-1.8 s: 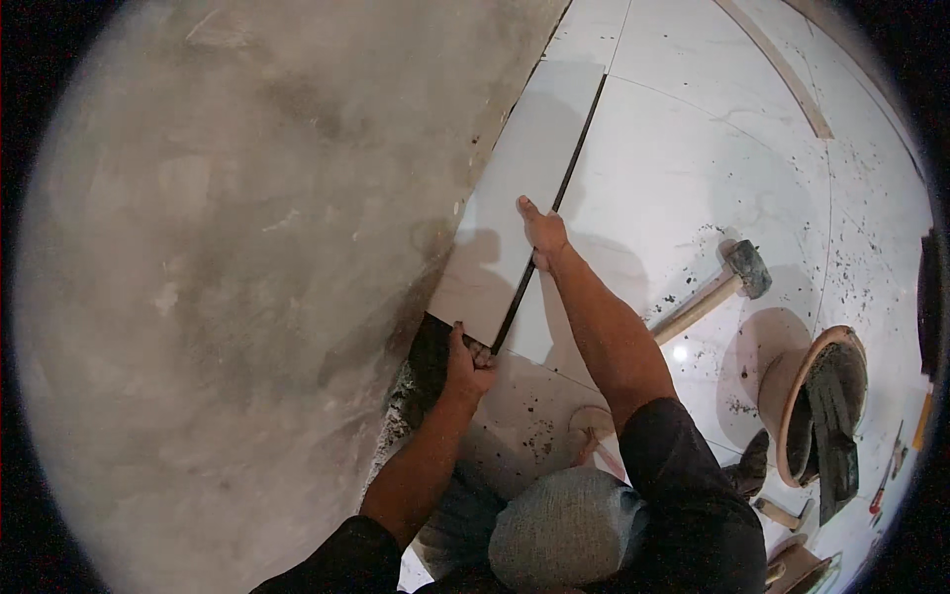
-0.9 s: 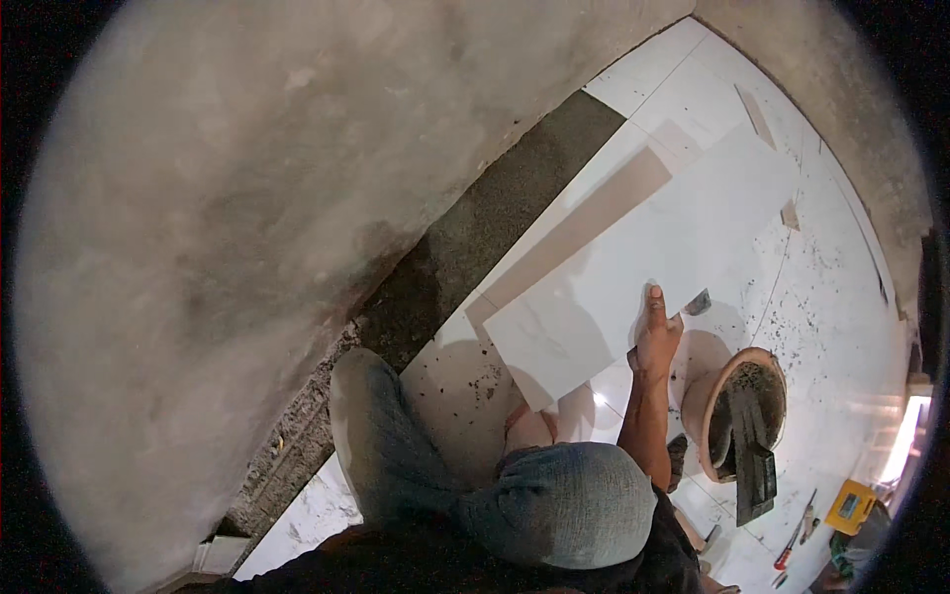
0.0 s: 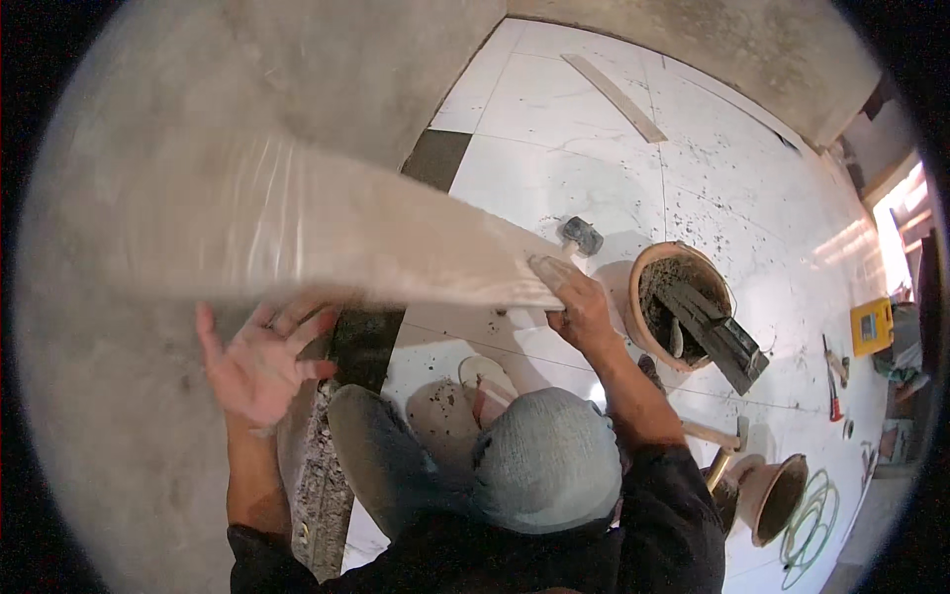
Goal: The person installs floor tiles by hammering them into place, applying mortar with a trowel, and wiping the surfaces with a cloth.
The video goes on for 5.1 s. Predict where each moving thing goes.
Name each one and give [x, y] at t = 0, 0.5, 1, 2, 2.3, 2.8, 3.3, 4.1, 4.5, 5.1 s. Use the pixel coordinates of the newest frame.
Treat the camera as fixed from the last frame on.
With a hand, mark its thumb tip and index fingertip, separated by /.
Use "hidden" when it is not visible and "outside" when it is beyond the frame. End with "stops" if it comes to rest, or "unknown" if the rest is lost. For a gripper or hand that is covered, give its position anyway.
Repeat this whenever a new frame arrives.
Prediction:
long white floor tile with beige ribbed back: [356, 230] [451, 319] [440, 294] [439, 301] [436, 299] [443, 291] [448, 287] [442, 289] [443, 281] [452, 266]
rubber mallet with wooden handle: [573, 244] [573, 244] [573, 244] [566, 253] [582, 291] [596, 389] [597, 381] stops
rounded mortar trowel with wooden handle: [718, 468] [718, 468] [718, 468] [718, 468] [718, 468] [718, 468] [718, 468] [708, 554] [699, 551] [689, 550]
left hand: [211, 307]/[291, 284] [312, 411]/[326, 400] [357, 401]/[366, 397] [366, 400]/[372, 395] [368, 398]/[374, 381] [360, 392]/[369, 381] [350, 390]/[361, 383] [351, 383]/[369, 376] [355, 357]/[366, 361] [390, 355]/[401, 362]
right hand: [543, 304]/[534, 263] [532, 300]/[508, 281] [497, 280]/[476, 258] [552, 266]/[577, 267] [571, 297]/[584, 300] [573, 429]/[583, 424] [702, 468]/[718, 444] [722, 587]/[728, 581] [694, 573]/[706, 571] [685, 579]/[697, 573]

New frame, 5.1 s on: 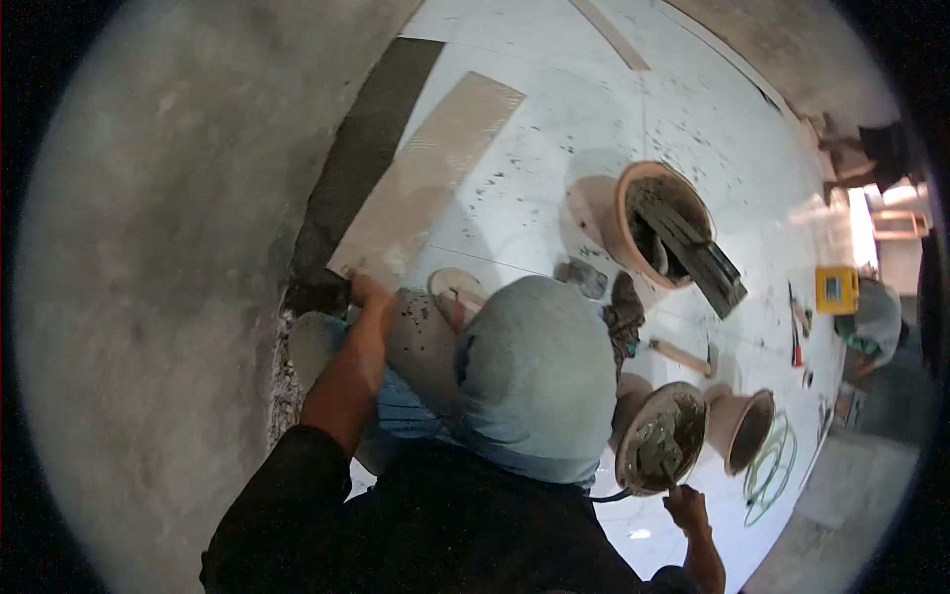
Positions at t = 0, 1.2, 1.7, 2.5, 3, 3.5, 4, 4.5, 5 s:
long white floor tile with beige ribbed back: [420, 174] [393, 164] [390, 158] [392, 152] [391, 150] [393, 152] [393, 169] [397, 167] [404, 169]
rounded mortar trowel with wooden handle: [668, 472] [664, 480] [669, 473] [663, 464] [646, 461] [667, 454] [702, 420] [508, 175] [398, 171]
left hand: [355, 271]/[366, 278] [336, 257]/[362, 264] [351, 255]/[367, 263] [341, 249]/[341, 255] [342, 251]/[342, 256] [344, 249]/[346, 253] [357, 254]/[361, 253] [353, 260]/[359, 265] [348, 274]/[358, 281]
right hand: [665, 502]/[676, 497] [669, 485]/[677, 493] [668, 486]/[682, 486] [658, 490]/[669, 493] [643, 473]/[651, 465] [658, 488]/[659, 498] [699, 460]/[704, 465] [576, 206]/[576, 193] [458, 153]/[443, 139]

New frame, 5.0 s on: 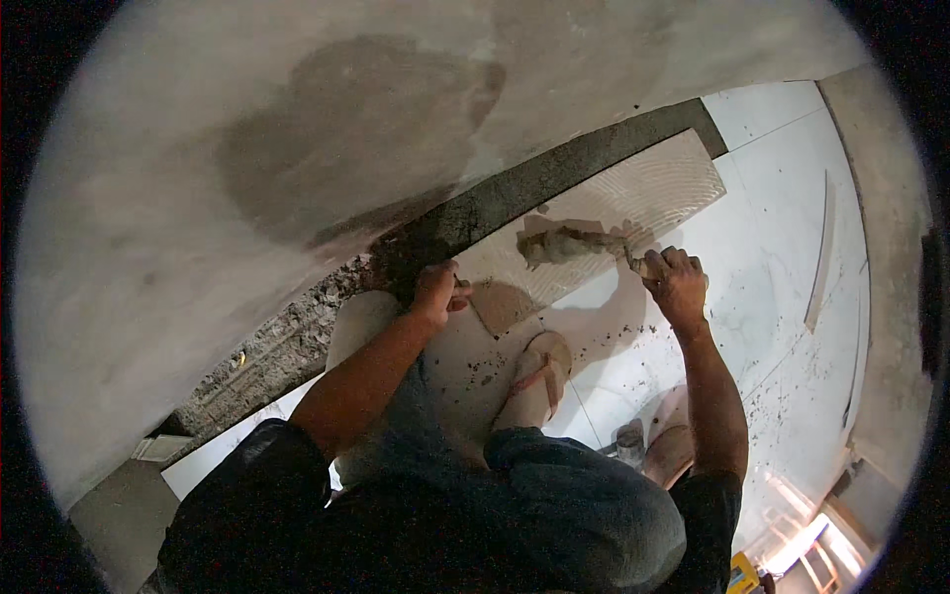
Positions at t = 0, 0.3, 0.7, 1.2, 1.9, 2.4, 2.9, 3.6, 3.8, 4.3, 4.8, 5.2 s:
rounded mortar trowel with wooden handle: [591, 244] [610, 231] [622, 230] [641, 221] [637, 215] [641, 216] [644, 225] [650, 217] [651, 218] [664, 202] [662, 210] [651, 204]
left hand: [451, 265]/[452, 270] [452, 268]/[454, 276] [449, 264]/[455, 273] [431, 257]/[440, 261] [434, 251]/[439, 258] [444, 263]/[445, 266] stops
right hand: [648, 279]/[651, 255] [658, 267]/[660, 244] [664, 260]/[667, 240] [661, 237]/[656, 224] [666, 229]/[663, 225] [675, 237]/[668, 213] [680, 242]/[678, 222] [684, 229]/[683, 211] [685, 238]/[684, 213] [684, 260]/[690, 246] [684, 263]/[693, 254] [676, 252]/[688, 236]

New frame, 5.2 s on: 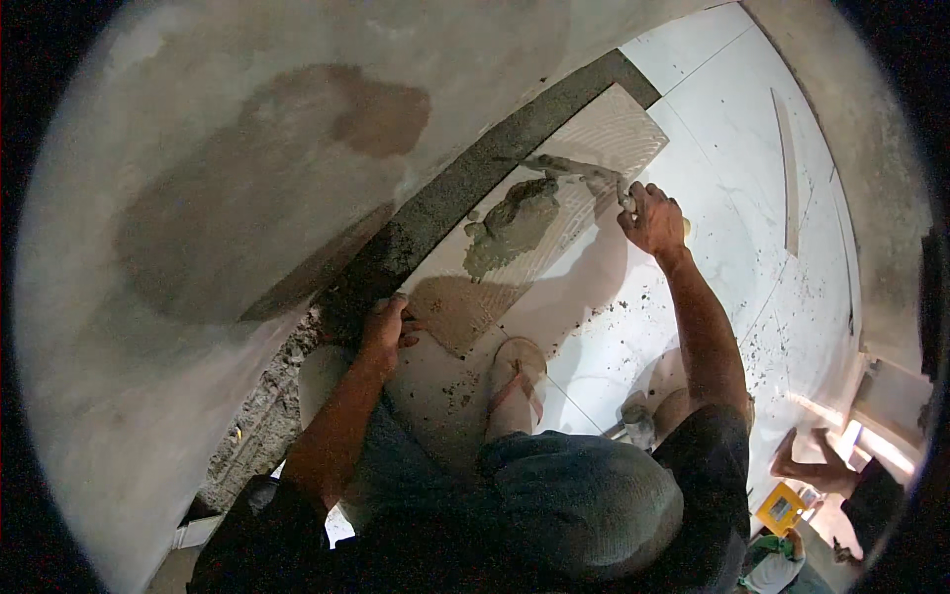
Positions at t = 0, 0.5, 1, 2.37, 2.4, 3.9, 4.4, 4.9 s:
rounded mortar trowel with wooden handle: [591, 174] [605, 180] [594, 191] [644, 140] [644, 136] [631, 161] [637, 167] [639, 147]
left hand: [399, 298]/[401, 299] [401, 298]/[407, 304] [401, 295]/[408, 298] [333, 375]/[332, 352] stops
right hand: [630, 216]/[638, 196] [643, 222]/[646, 202] [620, 231]/[624, 226] [636, 192]/[647, 190] [636, 191]/[647, 189] [641, 189]/[639, 206] [642, 200]/[648, 219] [646, 168]/[639, 183]

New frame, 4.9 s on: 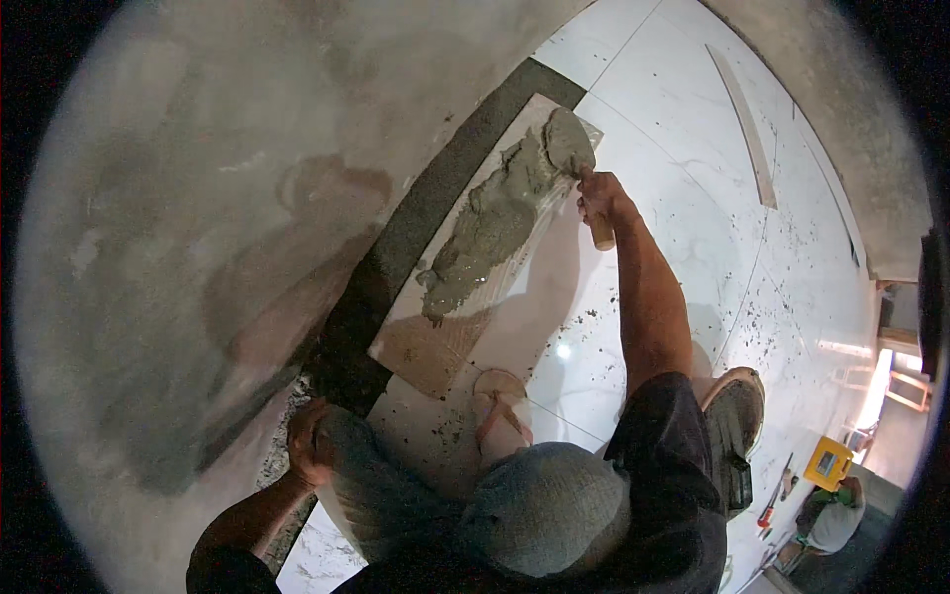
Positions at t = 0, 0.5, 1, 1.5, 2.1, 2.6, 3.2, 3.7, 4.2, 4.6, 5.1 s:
rounded mortar trowel with wooden handle: [572, 151] [598, 169] [565, 145] [581, 154] [568, 149] [607, 177] [563, 124] [570, 139] [564, 149] [600, 161] [612, 146]
left hand: [323, 431]/[325, 411] [321, 433]/[323, 413] [324, 432]/[324, 411] [330, 434]/[327, 412] [348, 377]/[346, 359] [346, 378]/[345, 361] [346, 383]/[347, 366] [342, 430]/[347, 414] stops
right hand: [584, 170]/[582, 187] [613, 186]/[612, 206] [568, 164]/[568, 176] [589, 176]/[594, 190] [566, 177]/[567, 192] [616, 206]/[613, 221] [569, 176]/[578, 181] [597, 156]/[613, 184] [597, 180]/[615, 192] [621, 192]/[632, 191] [639, 171]/[649, 199]

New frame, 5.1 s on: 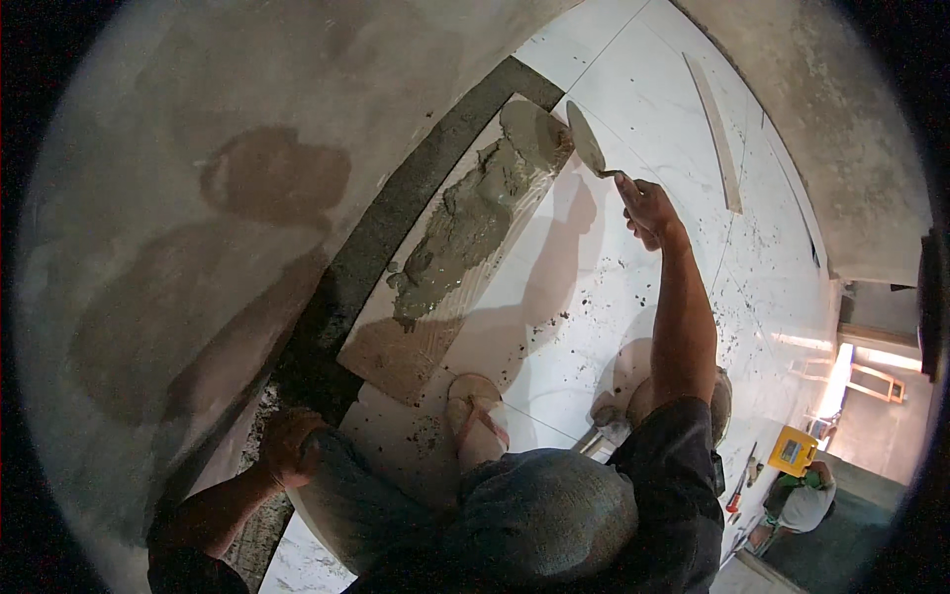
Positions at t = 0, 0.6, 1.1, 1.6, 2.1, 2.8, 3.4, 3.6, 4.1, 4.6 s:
rounded mortar trowel with wooden handle: [591, 150] [591, 180] [596, 175] [589, 150] [512, 180] [539, 197] [531, 215] [532, 198] [514, 173] [523, 204]
left hand: [314, 443]/[318, 425] [312, 448]/[317, 422] [311, 446]/[316, 423] [314, 450]/[317, 427] [313, 444]/[317, 424] [313, 442]/[318, 422] [332, 420]/[330, 400] [362, 364]/[352, 362] [351, 366]/[360, 376] [353, 365]/[354, 369]
right hand: [617, 177]/[624, 203] [617, 217]/[623, 228] [622, 210]/[633, 216] [616, 175]/[624, 203] [555, 216]/[571, 208] [560, 241]/[572, 242] [557, 268]/[559, 259] [567, 247]/[577, 255] [537, 203]/[557, 221] [548, 251]/[566, 244]

